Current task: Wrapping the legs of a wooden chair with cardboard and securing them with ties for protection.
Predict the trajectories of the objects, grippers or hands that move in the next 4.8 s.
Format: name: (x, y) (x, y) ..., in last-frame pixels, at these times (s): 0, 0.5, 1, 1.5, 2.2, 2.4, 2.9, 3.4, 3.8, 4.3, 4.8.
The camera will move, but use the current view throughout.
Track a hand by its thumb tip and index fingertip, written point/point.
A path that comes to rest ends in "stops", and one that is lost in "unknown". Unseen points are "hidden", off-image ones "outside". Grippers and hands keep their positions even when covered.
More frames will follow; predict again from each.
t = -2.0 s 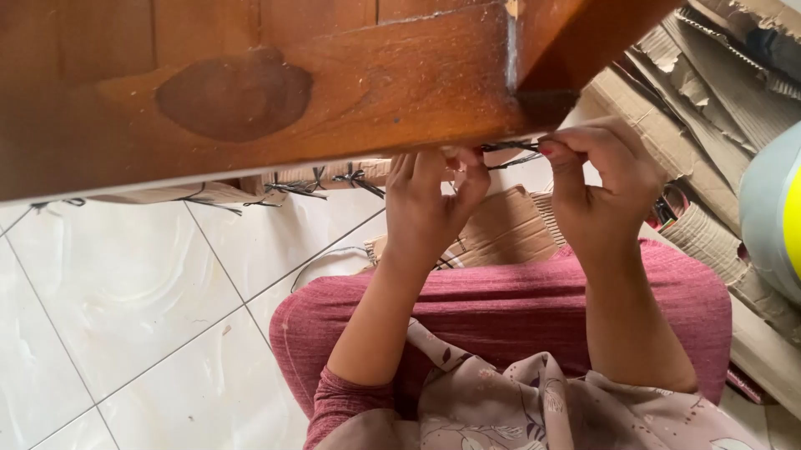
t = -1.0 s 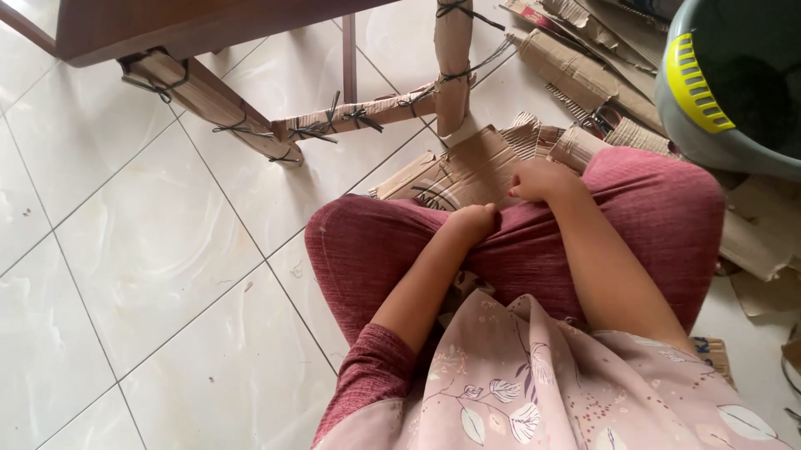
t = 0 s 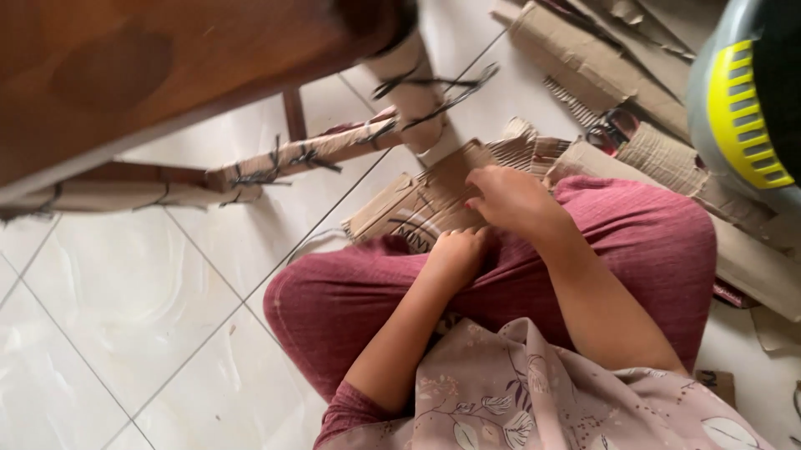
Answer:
black plastic tie: hidden hidden hidden hidden (678, 92) (629, 147) (504, 120) (441, 157) (452, 147) (436, 160) (467, 136)
tangled bunch of black ties: hidden hidden hidden (664, 138) (741, 92) (693, 96) (646, 137) (578, 168) stops
left hand: (481, 250)/(483, 236) (534, 220)/(555, 211) (747, 94)/(782, 105) (672, 151)/(661, 138) (714, 107)/(740, 122) (588, 158)/(612, 163) (453, 226)/(462, 221) (440, 170)/(441, 166) (415, 172)/(419, 165) (420, 175)/(423, 170) (426, 194)/(416, 188)
right hand: (471, 203)/(475, 189) (676, 129)/(704, 88) (655, 158)/(657, 144) (673, 166)/(682, 177) (692, 163)/(717, 151) (718, 125)/(714, 139) (514, 122)/(516, 135) (446, 151)/(444, 160) (496, 135)/(494, 135) (453, 159)/(444, 154) (523, 102)/(522, 97)

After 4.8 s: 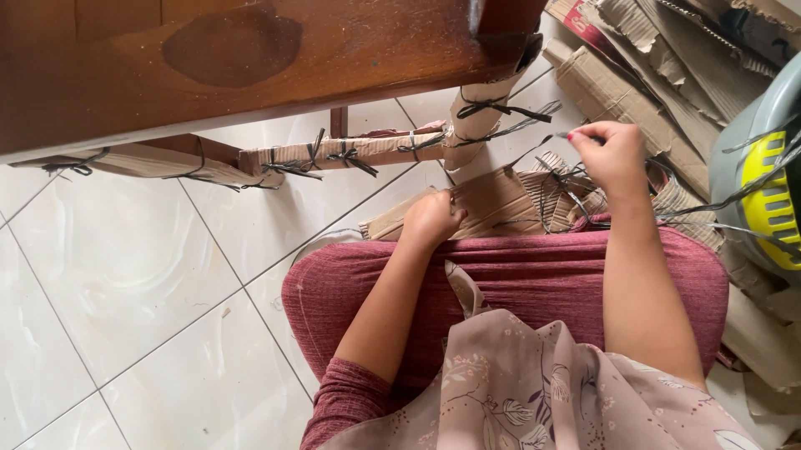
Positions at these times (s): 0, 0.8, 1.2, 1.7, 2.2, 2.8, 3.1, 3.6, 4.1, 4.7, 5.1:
black plastic tie: (513, 162) (475, 176) (485, 161) (493, 165) (478, 168) hidden hidden hidden hidden (443, 160) (458, 158)
left hand: (463, 212)/(451, 204) (487, 194)/(460, 160) (479, 203)/(456, 171) (474, 216)/(457, 190) (471, 217)/(456, 193) (468, 217)/(457, 195) (456, 207)/(441, 192) (457, 206)/(442, 194) (460, 206)/(445, 192) (438, 165)/(430, 166) (438, 172)/(432, 170)
right hand: (574, 140)/(573, 135) (510, 115)/(508, 117) (522, 109)/(518, 112) (543, 132)/(542, 136) (516, 128)/(515, 128) (522, 103)/(525, 104) (513, 112)/(515, 114) (539, 174)/(540, 176) (537, 183)/(536, 186) (487, 119)/(487, 123) (487, 133)/(481, 129)

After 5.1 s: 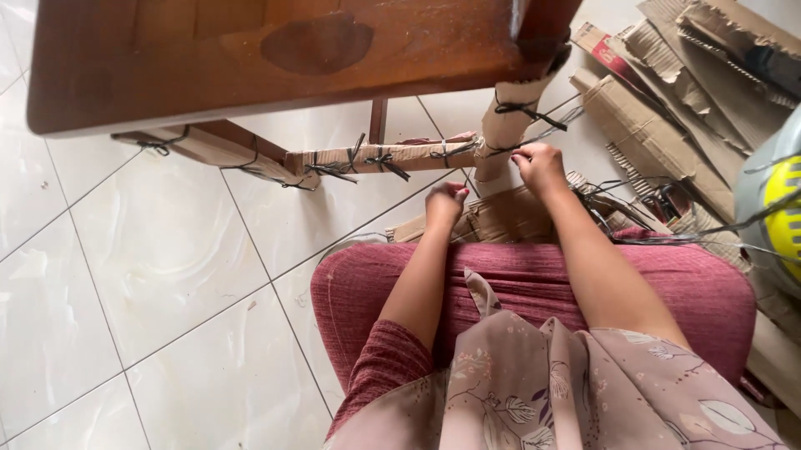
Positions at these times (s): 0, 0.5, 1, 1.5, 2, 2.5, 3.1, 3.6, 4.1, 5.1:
black plastic tie: (488, 177) (477, 214) (472, 199) (479, 197) (491, 198) (484, 197) (486, 196) (482, 191) (488, 200) (491, 184)
left hand: (468, 189)/(462, 187) (460, 223)/(473, 222) (452, 216)/(464, 217) (483, 211)/(482, 217) (494, 205)/(500, 193) (489, 202)/(492, 201) (486, 197)/(488, 193) (482, 196)/(483, 189) (492, 198)/(486, 197) (464, 184)/(474, 186)
right hand: (517, 156)/(512, 152) (497, 216)/(485, 210) (479, 213)/(475, 204) (486, 211)/(486, 213) (489, 213)/(490, 214) (495, 202)/(486, 192) (499, 199)/(491, 199) (493, 202)/(486, 202) (496, 214)/(489, 202) (507, 175)/(511, 176)

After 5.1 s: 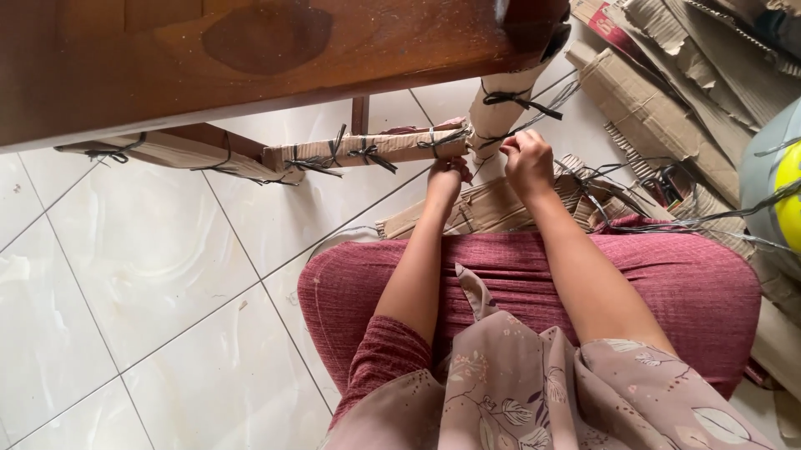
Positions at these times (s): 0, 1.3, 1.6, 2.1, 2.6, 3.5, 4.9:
left hand: (455, 159)/(465, 159) (489, 164)/(482, 159) (489, 161)/(483, 159) (491, 163)/(487, 159) stops
right hand: (499, 146)/(504, 147) (481, 177)/(485, 169) (480, 177)/(491, 171) (504, 176)/(501, 173) (491, 162)/(490, 153) (488, 160)/(486, 155) (493, 161)/(493, 154)

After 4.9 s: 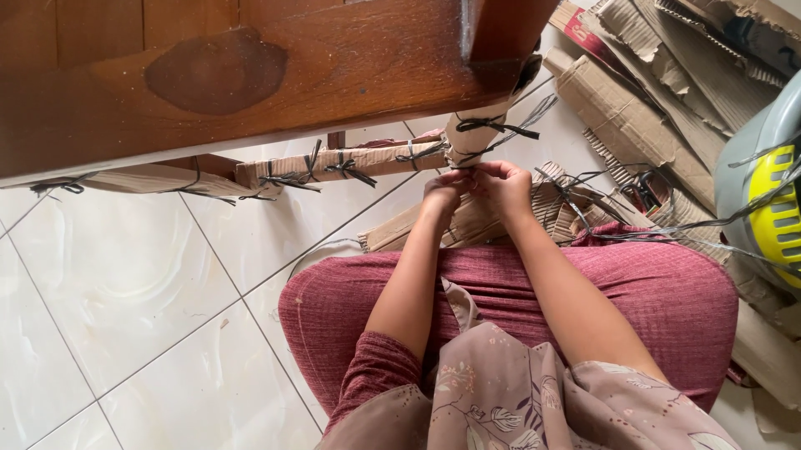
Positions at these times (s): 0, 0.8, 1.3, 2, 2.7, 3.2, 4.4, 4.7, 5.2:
wooden chair: (269, 69) (269, 69) (269, 69) (269, 69) (269, 69) (233, 41) outside outside (189, 33)
black plastic tie: (471, 174) (470, 173) (473, 168) (459, 161) (459, 161) (459, 161) (459, 161) (459, 161) hidden
left hand: (474, 177)/(468, 168) (470, 183)/(468, 173) (462, 179)/(462, 175) (462, 208)/(455, 188) (429, 213)/(403, 188) (405, 177)/(356, 173) (381, 180)/(342, 148) (342, 173)/(302, 150) (197, 216)/(216, 192)
right hand: (475, 172)/(475, 164) (471, 173)/(474, 169) (483, 154)/(485, 157) (478, 197)/(480, 186) (495, 210)/(495, 199) (459, 159)/(482, 127) (402, 170)/(426, 143) (378, 184)/(390, 156) (273, 261)/(293, 241)

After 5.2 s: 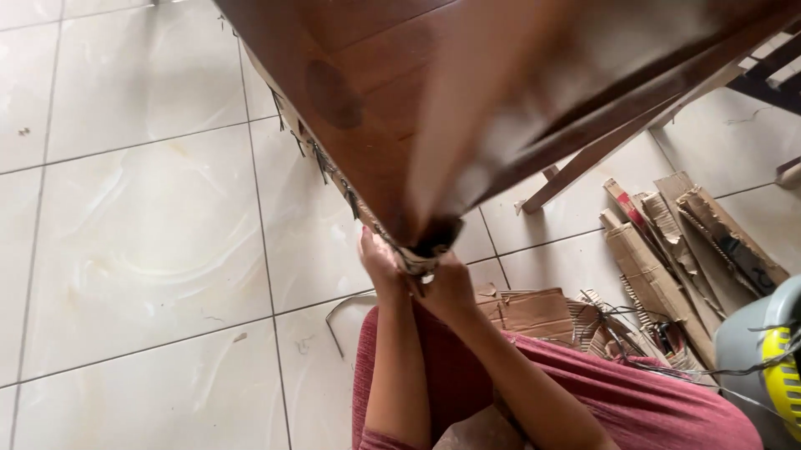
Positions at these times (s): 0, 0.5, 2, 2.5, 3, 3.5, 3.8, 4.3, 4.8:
wooden chair: (457, 100) (420, 89) (367, 125) (367, 140) stops
tangled bunch of black ties: (663, 368) (663, 368) (663, 368) (663, 368) (638, 333) (635, 331) (671, 340) (678, 370) (678, 370)
brown cardboard piece: hidden hidden (590, 323) (590, 323) (590, 323) (590, 323) (598, 322) (563, 305) (575, 297)
left hand: (364, 212)/(368, 202) (460, 284)/(386, 270) (504, 350)/(498, 335) (551, 357)/(559, 348) (565, 342)/(582, 336) (565, 343)/(583, 336) (583, 353)/(586, 312) (545, 323)/(546, 315) (558, 301)/(550, 295)
right hand: (403, 272)/(425, 262) (471, 259)/(470, 246) (553, 268)/(574, 242) (601, 371)/(603, 359) (640, 338)/(619, 329) (628, 320)/(620, 314) (618, 307)/(614, 303) (584, 319)/(600, 291) (595, 324)/(614, 299)

